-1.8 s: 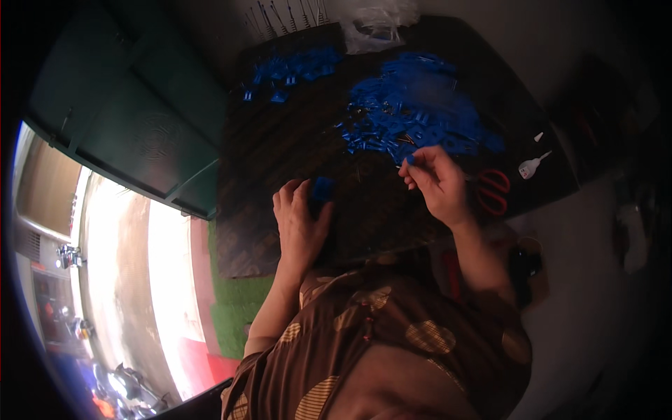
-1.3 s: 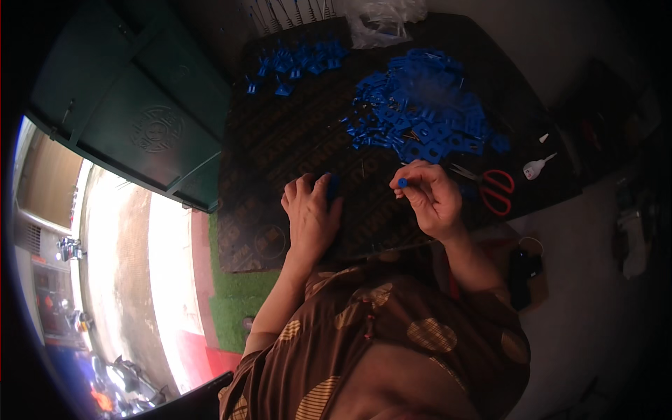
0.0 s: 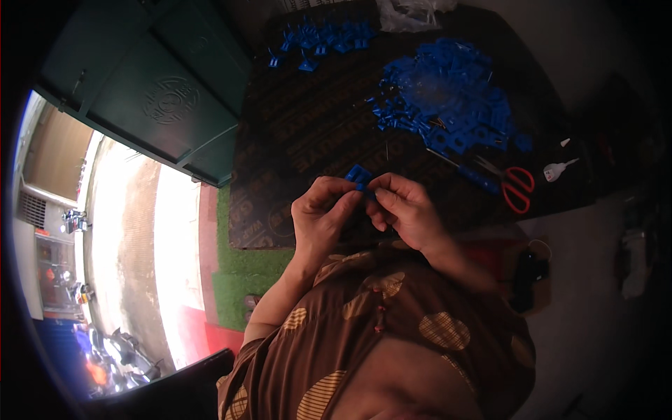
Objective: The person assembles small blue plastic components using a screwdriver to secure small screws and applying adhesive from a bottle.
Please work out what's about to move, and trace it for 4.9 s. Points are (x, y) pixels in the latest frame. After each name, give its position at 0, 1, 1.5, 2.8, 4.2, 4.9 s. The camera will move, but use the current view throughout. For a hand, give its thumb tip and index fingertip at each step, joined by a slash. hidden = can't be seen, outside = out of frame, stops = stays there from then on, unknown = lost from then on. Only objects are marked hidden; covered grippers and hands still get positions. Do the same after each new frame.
blue plastic square base: (358, 176) (356, 177) (359, 177) (369, 170) (369, 166) (379, 131)
small blue plastic stem: (369, 191) hidden hidden hidden (392, 172) (386, 148)
left hand: (355, 199)/(354, 190) (342, 180)/(339, 170) (346, 178)/(346, 168) (346, 180)/(343, 169) (361, 180)/(356, 158) (372, 138)/(375, 123)
right hand: (379, 190)/(368, 190) (403, 187)/(393, 187) (401, 192)/(390, 190) (399, 194)/(390, 188) (403, 177)/(402, 171) (391, 100)/(385, 108)

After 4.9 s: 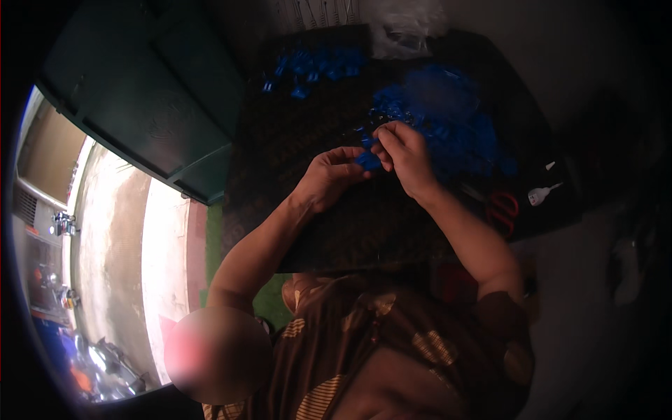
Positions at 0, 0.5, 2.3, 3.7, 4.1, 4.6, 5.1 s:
blue plastic square base: (368, 161) (362, 174) (364, 178) (369, 176) (362, 159) (361, 156) (359, 168)
small blue plastic stem: (373, 178) (369, 162) (372, 173) hidden (362, 144) (363, 141) (357, 150)
left hand: (360, 167)/(363, 152) (361, 183)/(366, 162) (364, 186)/(365, 176) (363, 178)/(370, 173) (350, 158)/(363, 162) (342, 152)/(354, 153) (344, 157)/(354, 150)
right hand: (380, 131)/(373, 138) (375, 152)/(369, 157) (377, 167)/(380, 166) (372, 162)/(374, 159) (371, 159)/(372, 148) (373, 156)/(368, 151) (371, 166)/(366, 162)

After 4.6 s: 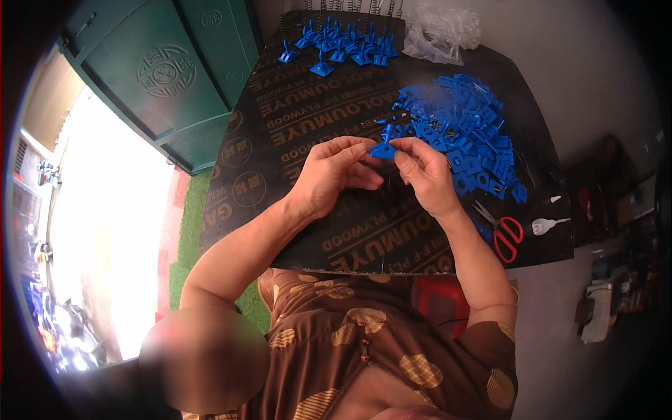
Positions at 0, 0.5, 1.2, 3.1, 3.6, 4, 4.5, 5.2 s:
blue plastic square base: (382, 151) (378, 164) (383, 155) (391, 172) (390, 171) (390, 168) (380, 145) (379, 163)
small blue plastic stem: (387, 135) (380, 144) (388, 140) (399, 162) (400, 157) (401, 154) (387, 130) (382, 141)
left hand: (362, 143)/(373, 147) (365, 149)/(376, 144) (370, 157)/(379, 151) (384, 171)/(392, 172) (383, 168)/(391, 167) (381, 167)/(390, 165) (374, 150)/(380, 142) (362, 143)/(374, 142)
right hand: (396, 154)/(389, 148) (393, 165)/(385, 159) (401, 153)/(395, 149) (405, 151)/(399, 164) unknown

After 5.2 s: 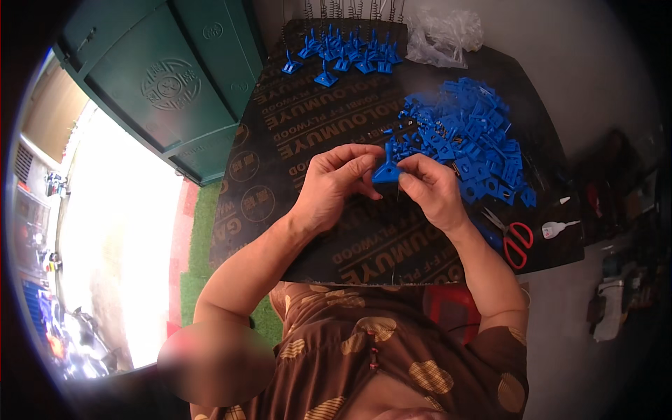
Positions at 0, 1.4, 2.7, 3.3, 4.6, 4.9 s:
blue plastic square base: (386, 174) (372, 141) (388, 171) (383, 190) (401, 156) (402, 155)
small blue plastic stem: (388, 152) (365, 123) (389, 149) (377, 169) (401, 134) (403, 132)
left hand: (368, 155)/(381, 153) (351, 143)/(368, 152) (372, 161)/(383, 158) (373, 179)/(383, 157) (372, 162)/(375, 153) (373, 167)/(377, 159)
right hand: (401, 176)/(398, 175) (400, 173)/(395, 174) (404, 172)/(394, 168) (397, 188)/(390, 189) (417, 161)/(409, 157) (420, 155)/(409, 157)

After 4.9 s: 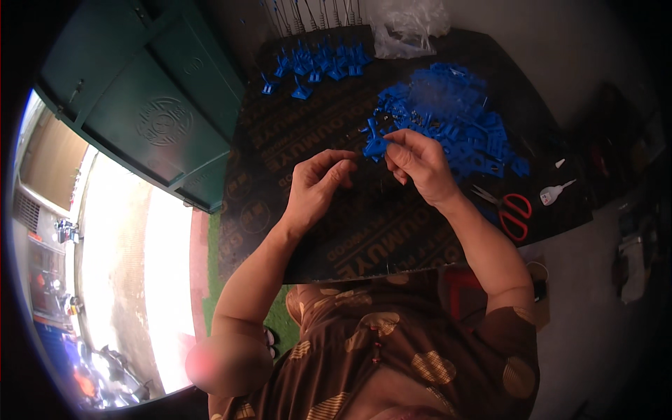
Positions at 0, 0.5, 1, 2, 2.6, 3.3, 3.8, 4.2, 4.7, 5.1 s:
blue plastic square base: (375, 148) (368, 156) (360, 160) (359, 174) (361, 184) (363, 185) (361, 190) (361, 191) (361, 192) (359, 179)
small blue plastic stem: (372, 127) (361, 137) (367, 143) (377, 168) (377, 175) (377, 186) hidden hidden hidden (375, 179)
left hand: (350, 164)/(355, 157) (360, 172)/(363, 159) (351, 165)/(361, 147) (353, 167)/(372, 156) (355, 164)/(372, 182) (356, 170)/(368, 185) (356, 173)/(368, 193) (355, 172)/(367, 194) (356, 172)/(366, 196) (352, 164)/(369, 173)
right hand: (391, 145)/(383, 149) (379, 158)/(373, 155) (365, 183)/(373, 159) (375, 178)/(376, 165) (375, 179)/(377, 174) (368, 194)/(380, 185) (368, 195)/(384, 193) (367, 195)/(382, 195) (368, 197)/(382, 195) (366, 190)/(379, 181)

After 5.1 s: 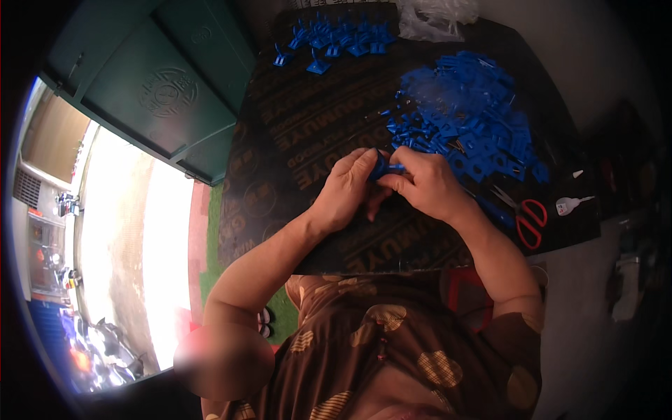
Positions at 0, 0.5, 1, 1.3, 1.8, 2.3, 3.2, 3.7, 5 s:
blue plastic square base: (378, 167) (375, 150) (379, 150) (384, 148) (384, 153) (361, 131) (364, 129) (362, 130) (371, 131)
small blue plastic stem: (395, 169) (391, 137) (394, 135) (391, 132) (374, 136) (348, 117) (347, 114) (346, 115) (355, 117)
left hand: (373, 150)/(388, 161) (364, 145)/(375, 136) (365, 148)/(377, 138) (366, 145)/(378, 141) (378, 163)/(376, 158) (355, 141)/(356, 141) (355, 141)/(357, 140) (355, 140)/(356, 140) (365, 142)/(365, 142)
right hand: (384, 179)/(399, 171) (385, 165)/(390, 151) (387, 166)/(387, 154) (394, 160)/(390, 149) (402, 149)/(395, 139) (459, 140)/(458, 142) (467, 134)/(467, 133) (460, 137)/(461, 140) (458, 137)/(461, 135)

